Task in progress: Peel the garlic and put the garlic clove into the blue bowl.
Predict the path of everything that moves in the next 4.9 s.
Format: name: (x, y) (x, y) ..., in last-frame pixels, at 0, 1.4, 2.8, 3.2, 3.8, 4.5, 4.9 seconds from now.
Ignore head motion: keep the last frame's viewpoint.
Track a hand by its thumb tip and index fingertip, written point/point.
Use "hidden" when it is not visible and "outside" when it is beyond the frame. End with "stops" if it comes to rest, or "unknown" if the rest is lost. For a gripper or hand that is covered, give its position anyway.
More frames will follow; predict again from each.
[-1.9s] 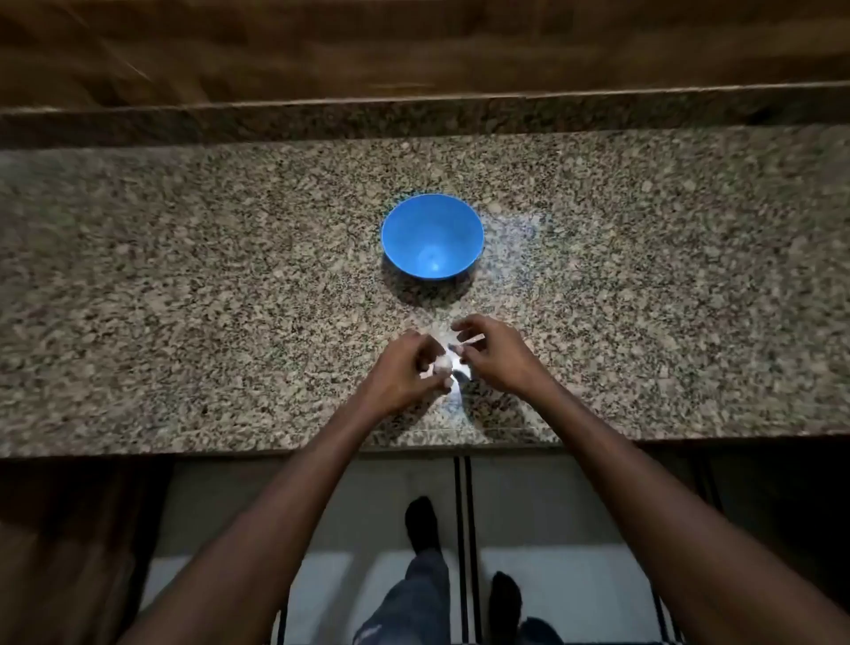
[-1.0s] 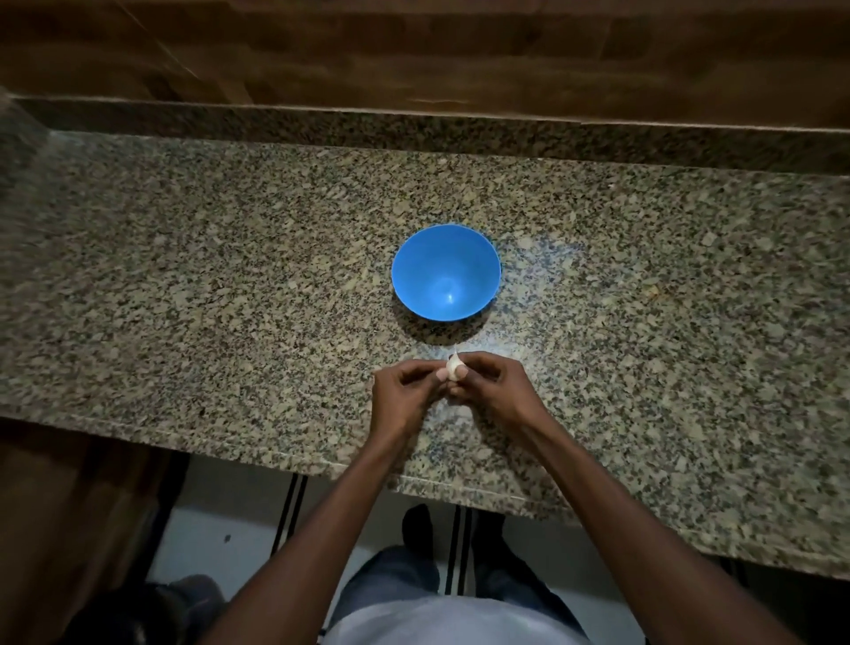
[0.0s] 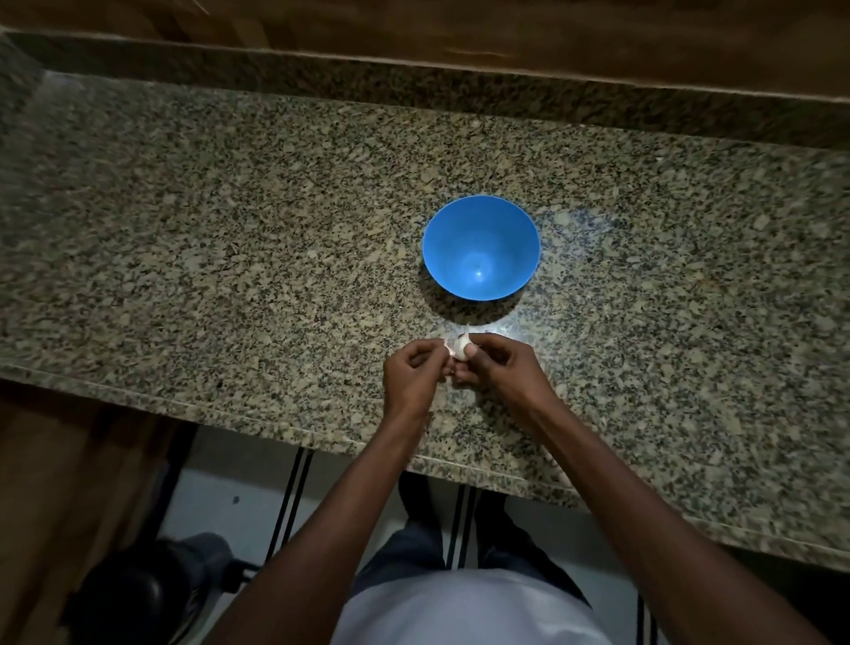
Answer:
garlic clove: (448, 348) (499, 350) hidden (501, 342) (482, 346) stops
left hand: (444, 351)/(445, 346) (437, 263)/(451, 274) (424, 318)/(423, 307) (467, 335)/(466, 320) (481, 346)/(481, 341) (477, 346)/(476, 343) (481, 343)/(481, 348)
right hand: (466, 349)/(463, 345) (504, 350)/(501, 348) (514, 366)/(504, 364) (507, 350)/(505, 344) (487, 345)/(484, 343) (484, 356)/(487, 350) (485, 346)/(493, 343)

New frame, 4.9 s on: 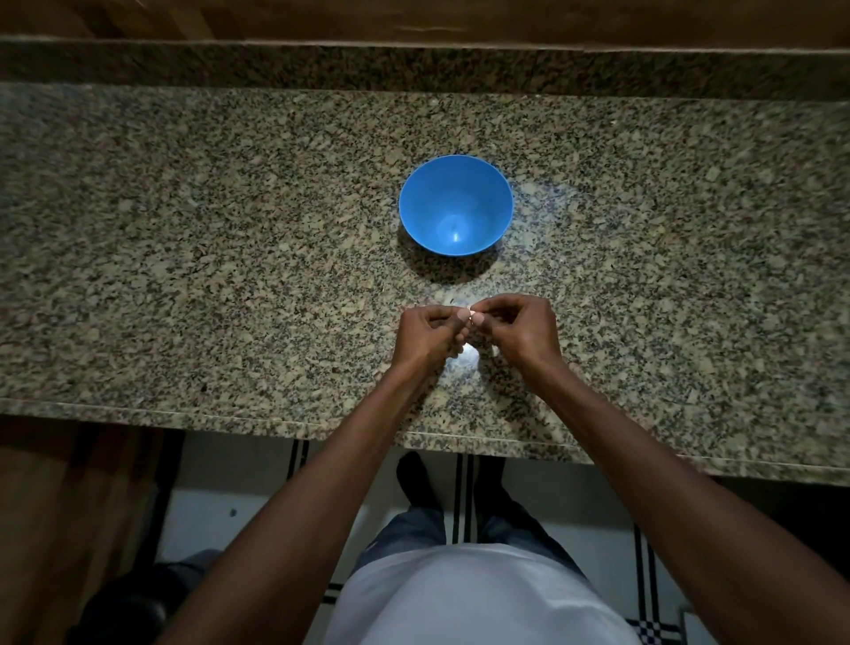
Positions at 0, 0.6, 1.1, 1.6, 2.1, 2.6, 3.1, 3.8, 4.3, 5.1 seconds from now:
left hand: (464, 315)/(464, 320) (461, 316)/(462, 307) (462, 309)/(463, 301) (469, 308)/(467, 316) (480, 319)/(476, 322) (469, 317)/(464, 319) (469, 315)/(464, 310) (468, 316)/(473, 309) (465, 319)/(471, 313) (468, 299)/(467, 315)
right hand: (468, 317)/(475, 313) (476, 316)/(476, 314) (473, 317)/(477, 309) (482, 307)/(480, 303) (485, 310)/(485, 315) (484, 308)/(481, 316) (471, 312)/(483, 321) (492, 296)/(488, 320) (479, 317)/(480, 322) (474, 301)/(473, 305)

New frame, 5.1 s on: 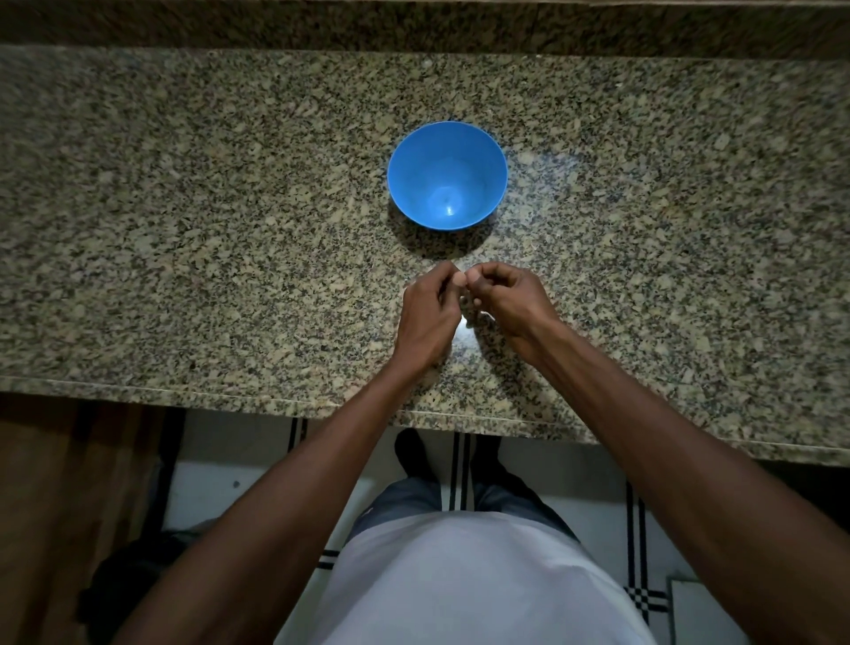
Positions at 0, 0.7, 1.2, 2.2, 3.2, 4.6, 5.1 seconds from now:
left hand: (458, 275)/(457, 292) (458, 279)/(467, 299) (456, 280)/(465, 301) (467, 286)/(465, 283) (468, 294)/(467, 287) (462, 285)/(462, 286) (478, 291)/(471, 287)
right hand: (464, 278)/(464, 282) (468, 283)/(468, 283) (473, 287)/(468, 283) (480, 277)/(480, 267) (482, 284)/(478, 280) (482, 290)/(477, 281) (479, 291)/(479, 283)

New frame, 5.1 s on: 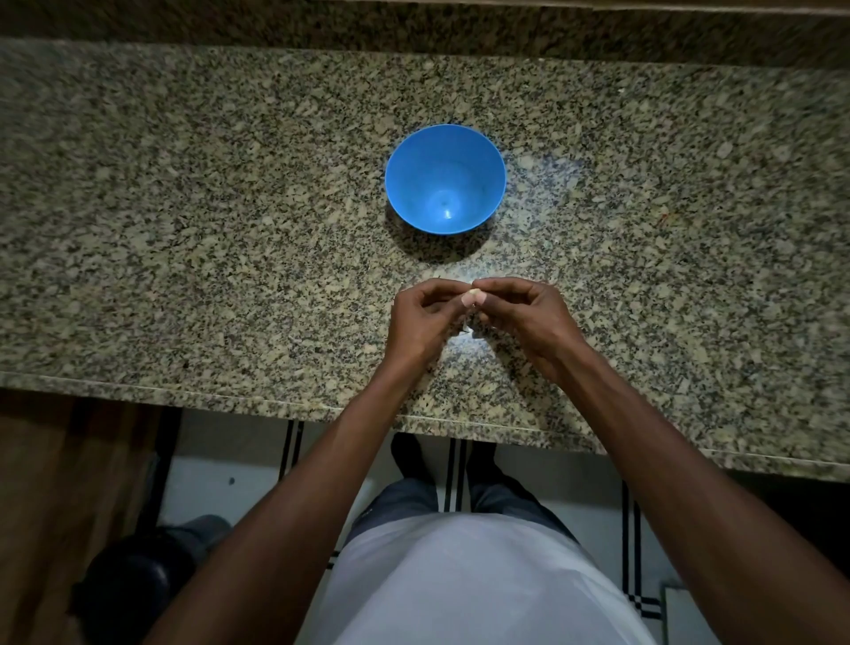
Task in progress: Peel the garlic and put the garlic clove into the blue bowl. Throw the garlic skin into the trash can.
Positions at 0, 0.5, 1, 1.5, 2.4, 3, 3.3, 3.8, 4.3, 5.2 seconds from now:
garlic clove: (474, 294) (467, 286) (469, 289) (471, 297) (470, 301) (470, 288) (474, 291) (503, 269) hidden hidden
garlic skin scraps: (471, 328) (471, 328) (471, 328) (471, 328) (471, 328) (471, 328) (471, 328) (471, 328) (466, 335) (457, 347)
left hand: (473, 297)/(466, 292) (463, 292)/(463, 293) (461, 291)/(461, 293) (472, 297)/(464, 291) (472, 302)/(461, 300) (476, 289)/(461, 293) (459, 297)/(458, 300) (424, 301)/(416, 298) (405, 326)/(415, 319) (406, 337)/(414, 337)
right hand: (474, 297)/(475, 289) (471, 297)/(471, 288) (472, 296)/(471, 285) (475, 301)/(475, 292) (475, 305)/(471, 296) (473, 293)/(468, 289) (477, 295)/(470, 291) (506, 271)/(505, 259) (466, 346)/(461, 359) (472, 335)/(471, 329)

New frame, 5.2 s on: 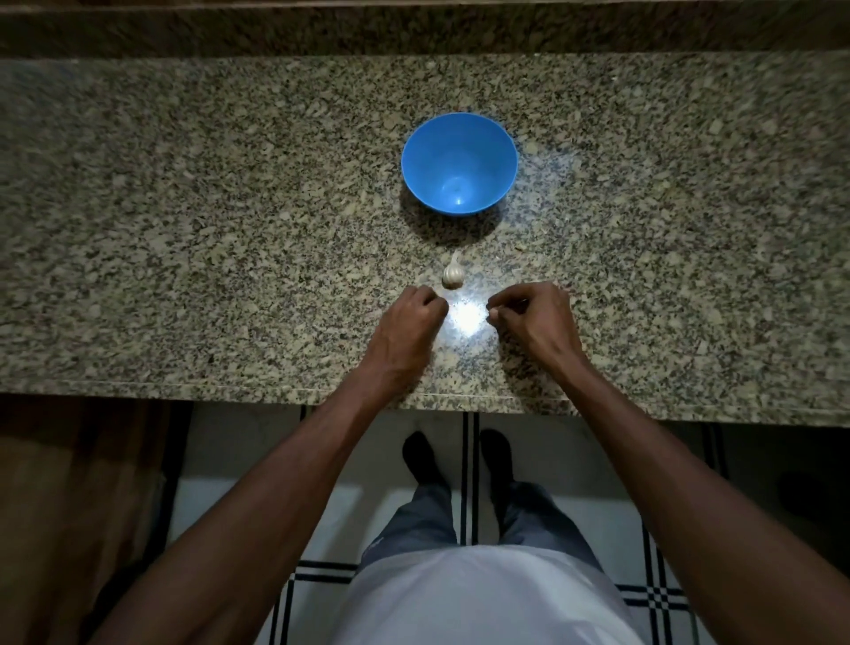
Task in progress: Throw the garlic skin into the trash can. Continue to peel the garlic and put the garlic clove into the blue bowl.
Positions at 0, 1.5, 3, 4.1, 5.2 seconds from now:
garlic clove: hidden hidden hidden (519, 315) (479, 175)
garlic skin scraps: (489, 313) outside hidden hidden hidden
left hand: (429, 319)/(437, 317) outside outside (401, 319)/(407, 311) (451, 251)/(440, 249)
right hand: (495, 310)/(493, 305) outside (96, 623)/(120, 602) (523, 324)/(519, 313) (482, 168)/(481, 159)

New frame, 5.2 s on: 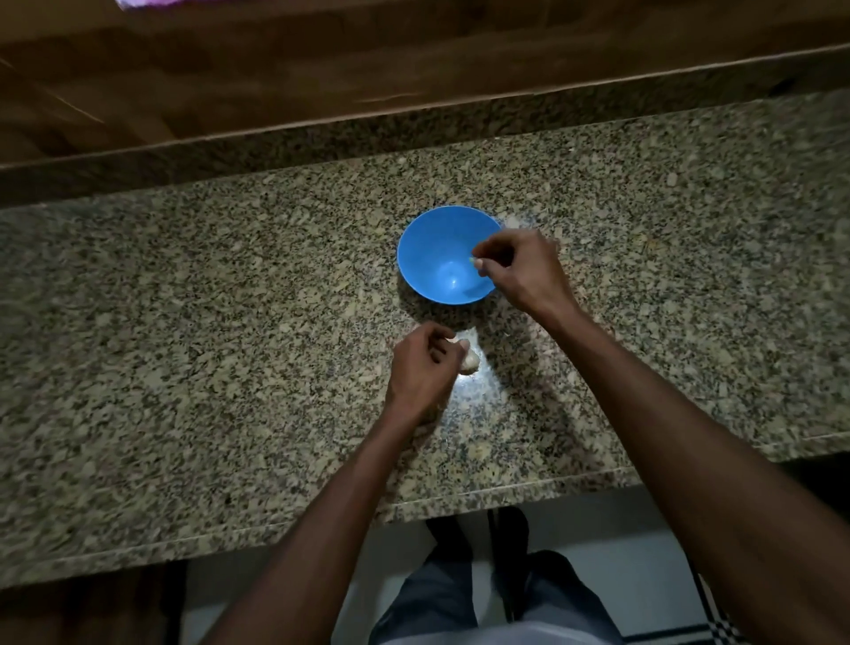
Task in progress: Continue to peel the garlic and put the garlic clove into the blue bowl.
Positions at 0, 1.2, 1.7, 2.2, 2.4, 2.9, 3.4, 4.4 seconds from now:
garlic clove: (474, 261) (469, 279) stops
garlic clove: hidden hidden hidden (431, 354) (443, 361) (494, 370) hidden hidden
left hand: (464, 341)/(451, 339) (469, 360)/(465, 350) (471, 356)/(460, 347) (428, 358)/(437, 360) (439, 368)/(441, 358) (496, 371)/(467, 356) (425, 381)/(427, 370) (433, 374)/(429, 367)
right hand: (481, 260)/(478, 250) (481, 361)/(476, 347) (474, 361)/(473, 346) (472, 349)/(466, 342) (468, 337)/(465, 333) (499, 368)/(495, 361) (510, 381)/(512, 386) (501, 368)/(502, 370)

